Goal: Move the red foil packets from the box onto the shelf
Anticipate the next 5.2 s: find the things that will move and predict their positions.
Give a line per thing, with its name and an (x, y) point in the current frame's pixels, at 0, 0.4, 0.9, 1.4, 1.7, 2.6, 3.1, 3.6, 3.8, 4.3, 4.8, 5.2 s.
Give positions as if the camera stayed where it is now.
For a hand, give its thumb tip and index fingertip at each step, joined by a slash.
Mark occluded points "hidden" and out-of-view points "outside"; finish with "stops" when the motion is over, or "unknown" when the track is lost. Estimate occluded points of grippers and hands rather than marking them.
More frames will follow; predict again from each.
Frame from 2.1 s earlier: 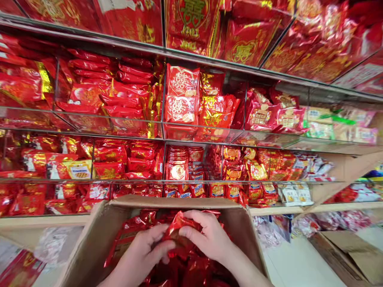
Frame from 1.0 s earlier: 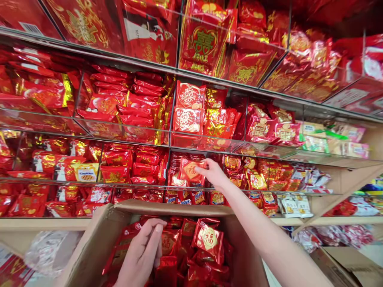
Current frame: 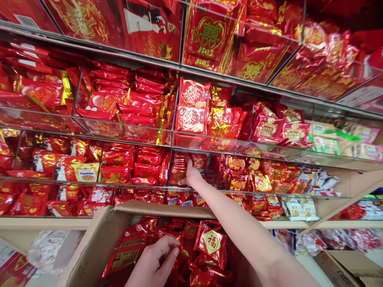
red foil packet: hidden hidden hidden hidden (182, 253) (186, 260) (197, 172) (182, 180) (181, 179) (180, 179) (184, 180) (184, 180)
left hand: (179, 247)/(181, 252) (179, 270)/(184, 272) unknown
right hand: (178, 185)/(188, 162) (177, 185)/(188, 161) (180, 186)/(191, 161) (191, 187)/(190, 181) (194, 230)/(193, 237) (190, 249)/(191, 237) (203, 172)/(206, 168) (187, 187)/(192, 173) (183, 186)/(191, 167) (181, 188)/(189, 167) (199, 193)/(197, 185) (202, 225)/(200, 232)

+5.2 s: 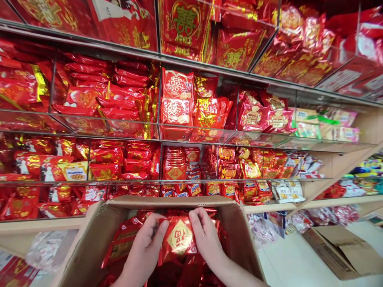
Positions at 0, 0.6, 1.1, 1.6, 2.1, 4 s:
red foil packet: (179, 238) (179, 243) (178, 236) (177, 252) (183, 165) (173, 173)
left hand: (167, 221)/(168, 225) (163, 226)/(166, 226) (175, 236)/(176, 232) (179, 266)/(176, 254) (168, 235)/(171, 228) (181, 267)/(179, 273)
right hand: (192, 213)/(191, 220) (199, 216)/(198, 226) (203, 218)/(200, 226) (182, 263)/(183, 261) (189, 165)/(193, 164) (180, 237)/(179, 225)

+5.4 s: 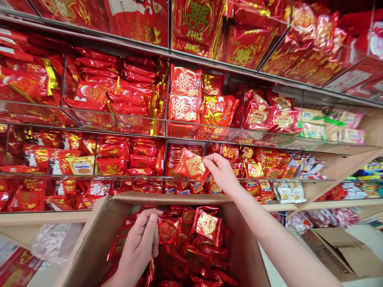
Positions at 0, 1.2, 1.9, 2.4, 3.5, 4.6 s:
red foil packet: (193, 166) (175, 169) stops
left hand: (156, 216)/(161, 212) (176, 230)/(179, 237) (169, 256)/(178, 249) (169, 236)/(175, 234) (163, 212)/(165, 222) (177, 222)/(182, 227)
right hand: (203, 160)/(202, 164) (177, 172)/(176, 161) (186, 253)/(179, 233) (179, 278)/(177, 273) (192, 206)/(190, 216) (172, 258)/(170, 257)

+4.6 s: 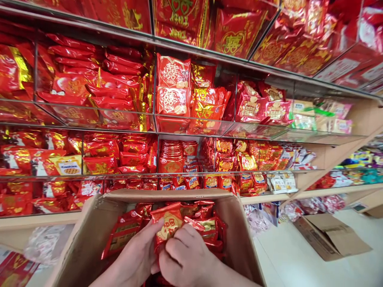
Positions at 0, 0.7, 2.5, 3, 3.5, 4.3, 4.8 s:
red foil packet: (167, 224) (173, 235) (187, 149) (186, 149) (189, 149) stops
left hand: (169, 218)/(174, 223) (172, 247)/(176, 227) unknown
right hand: (164, 254)/(162, 254) (179, 236)/(175, 213) (187, 154)/(196, 142) (187, 146)/(190, 139) (191, 230)/(183, 216) (186, 193)/(183, 202) (173, 216)/(178, 209)

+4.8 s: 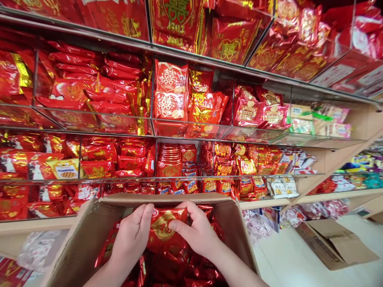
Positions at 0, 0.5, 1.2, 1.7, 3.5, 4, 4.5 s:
red foil packet: (166, 227) (199, 162) (188, 154) (188, 155) (186, 154) (189, 159) (189, 159)
left hand: (152, 206)/(152, 220) (158, 210)/(156, 224) (166, 231)/(164, 240) (168, 233)/(168, 241) (161, 245)/(167, 243) (164, 236)/(176, 227) (164, 219)/(165, 225)
right hand: (170, 222)/(175, 215) (202, 163)/(203, 159) (188, 154)/(193, 149) (190, 153)/(192, 148) (192, 159)/(194, 148) (185, 216)/(182, 211) (190, 214)/(192, 226)

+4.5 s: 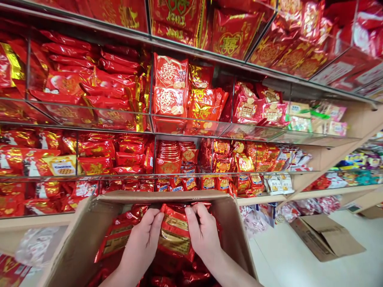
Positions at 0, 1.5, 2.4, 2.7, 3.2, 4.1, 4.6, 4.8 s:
red foil packet: (176, 234) (199, 155) (187, 154) (186, 154) (189, 154) stops
red foil packet: hidden hidden hidden hidden hidden (174, 233) (180, 227) (167, 242)
right hand: (189, 209)/(191, 221) (202, 156)/(200, 153) (189, 157)/(193, 153) (191, 153)/(192, 153) (181, 229)/(173, 208) (177, 216)/(179, 217) (185, 213)/(186, 224) (173, 257)/(176, 250)

